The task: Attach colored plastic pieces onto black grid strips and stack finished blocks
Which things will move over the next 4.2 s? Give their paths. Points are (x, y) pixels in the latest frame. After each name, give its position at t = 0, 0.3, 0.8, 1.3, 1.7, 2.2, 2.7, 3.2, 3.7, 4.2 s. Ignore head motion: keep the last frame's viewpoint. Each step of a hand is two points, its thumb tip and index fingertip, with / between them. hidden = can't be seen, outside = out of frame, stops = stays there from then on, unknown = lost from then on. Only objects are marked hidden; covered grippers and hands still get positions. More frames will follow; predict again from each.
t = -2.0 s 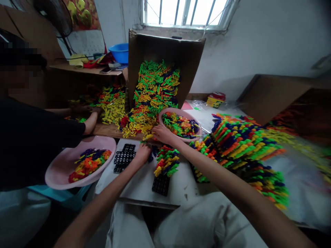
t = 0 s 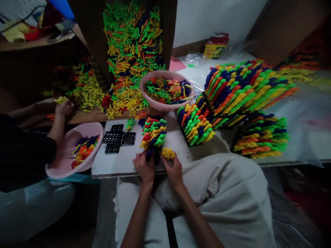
bunch of yellow plastic pieces: (168, 154) (166, 152) (168, 141) (168, 143) (168, 141) (172, 153) (166, 152) (159, 149) (162, 144) (162, 144)
bunch of dark blue plastic pieces: (149, 153) (149, 148) (150, 147) (150, 147) (152, 145) (153, 144) (153, 144) hidden hidden hidden
left hand: (152, 152)/(150, 152) (153, 151)/(152, 154) (153, 152)/(153, 152) (152, 152)/(152, 155) (152, 152)/(151, 153) (169, 166)/(170, 164) (162, 158)/(162, 156) (159, 153)/(158, 152) (160, 152)/(160, 150) (153, 155)/(157, 153)
right hand: (162, 156)/(164, 153) (160, 157)/(161, 155) (159, 140)/(163, 139) (160, 143)/(162, 147) (159, 142)/(164, 144) (171, 156)/(163, 151) (168, 154)/(168, 148) (162, 154)/(162, 147) (165, 146)/(166, 142) (163, 147)/(166, 141)

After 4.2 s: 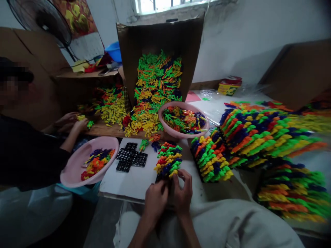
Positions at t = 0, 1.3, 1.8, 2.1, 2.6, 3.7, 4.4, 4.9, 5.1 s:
black grid strip partly filled with colored pieces: (168, 163) (167, 165) (168, 164) (167, 163) (168, 163) (168, 162) (170, 163) (171, 166) (173, 167)
bunch of green plastic pieces: (144, 145) (155, 182) (157, 175) (153, 171) (158, 171) (157, 168) (160, 170) (164, 177) (164, 177)
left hand: (163, 183)/(167, 182) (156, 182)/(158, 179) (158, 178)/(158, 180) (157, 178)/(157, 179) (159, 177)/(158, 179) (159, 177)/(158, 178) (158, 179)/(161, 177) (165, 145)/(166, 145) (162, 146)/(161, 147)
right hand: (176, 176)/(179, 171) (168, 182)/(173, 176) (169, 182)/(174, 176) (170, 182)/(174, 176) (169, 182)/(174, 176) (169, 182)/(175, 176) (172, 182)/(176, 176) (177, 185)/(180, 178) (177, 184)/(180, 178)

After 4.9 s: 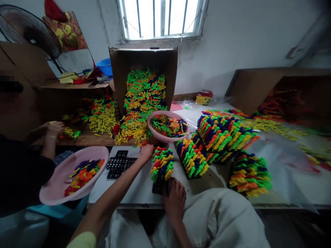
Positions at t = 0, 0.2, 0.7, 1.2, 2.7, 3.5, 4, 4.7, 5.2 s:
small bunch of dark blue plastic pieces: (151, 150) (152, 149) (145, 189) (155, 183) (158, 175) (159, 175) (159, 175) hidden hidden
bunch of dark blue pieces with one yellow: hidden hidden (145, 151) (145, 151) (145, 151) (152, 148) (138, 159) (176, 191) (165, 187)
left hand: (155, 150)/(156, 150) (152, 150)/(152, 151) (153, 188)/(151, 186) (157, 186)/(156, 189) (154, 191)/(156, 186) (150, 150)/(154, 149) (143, 171)/(144, 169) (171, 199)/(171, 200) (161, 192)/(164, 185)
right hand: (168, 185)/(170, 179) (168, 184)/(170, 178) (164, 185)/(168, 179) (161, 188)/(167, 181) (161, 175)/(172, 165) (168, 180)/(177, 172) (175, 187)/(174, 179) (169, 190)/(170, 189) (171, 189)/(169, 186)

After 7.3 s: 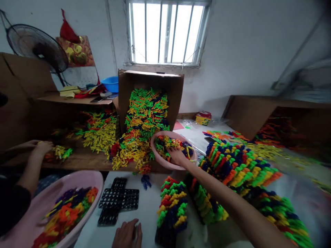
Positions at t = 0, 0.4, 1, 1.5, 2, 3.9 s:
handful of mixed, mostly dark blue pieces: hidden (172, 145) (166, 129) (147, 162) (155, 161) (158, 164)
bunch of orange plastic pieces: hidden hidden hidden (134, 168) (153, 183) (151, 176)
left hand: (138, 226)/(138, 220) (137, 227)/(140, 223) (137, 192)/(139, 187) (135, 176)/(135, 177) (153, 182)/(152, 184) (151, 177)/(151, 180)
right hand: (171, 157)/(166, 147) (172, 150)/(165, 143) (166, 135)/(166, 124) (145, 167)/(144, 151) (151, 166)/(152, 151) (154, 166)/(157, 151)

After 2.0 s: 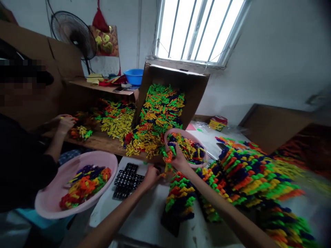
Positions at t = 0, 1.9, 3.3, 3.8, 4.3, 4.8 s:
handful of mixed, mostly dark blue pieces: (170, 154) (173, 158) (171, 158) (188, 231) (177, 244) (175, 247)
bunch of orange plastic pieces: (161, 175) (161, 169) (148, 203) (156, 234) (167, 219) (162, 211)
left hand: (162, 174)/(160, 176) (161, 170)/(160, 172) (156, 216)/(148, 216) (164, 227)/(159, 220) (163, 220)/(163, 217) (164, 217)/(161, 214)
right hand: (165, 158)/(168, 145) (169, 159)/(173, 146) (174, 168)/(172, 162) (181, 245)/(181, 236) outside/(172, 233) outside/(171, 234)

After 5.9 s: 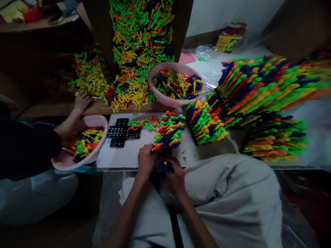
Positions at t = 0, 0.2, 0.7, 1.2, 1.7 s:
handful of mixed, mostly dark blue pieces: (165, 166) (165, 167) (172, 155) (166, 153) (166, 147)
left hand: (157, 149)/(156, 151) (159, 148)/(157, 147) (157, 162)/(156, 156) (163, 156)/(161, 155) (162, 152)/(160, 151)
right hand: (170, 171)/(163, 159) (170, 170)/(163, 159) (168, 164)/(165, 158) (180, 157)/(176, 150) (179, 147)/(177, 145)

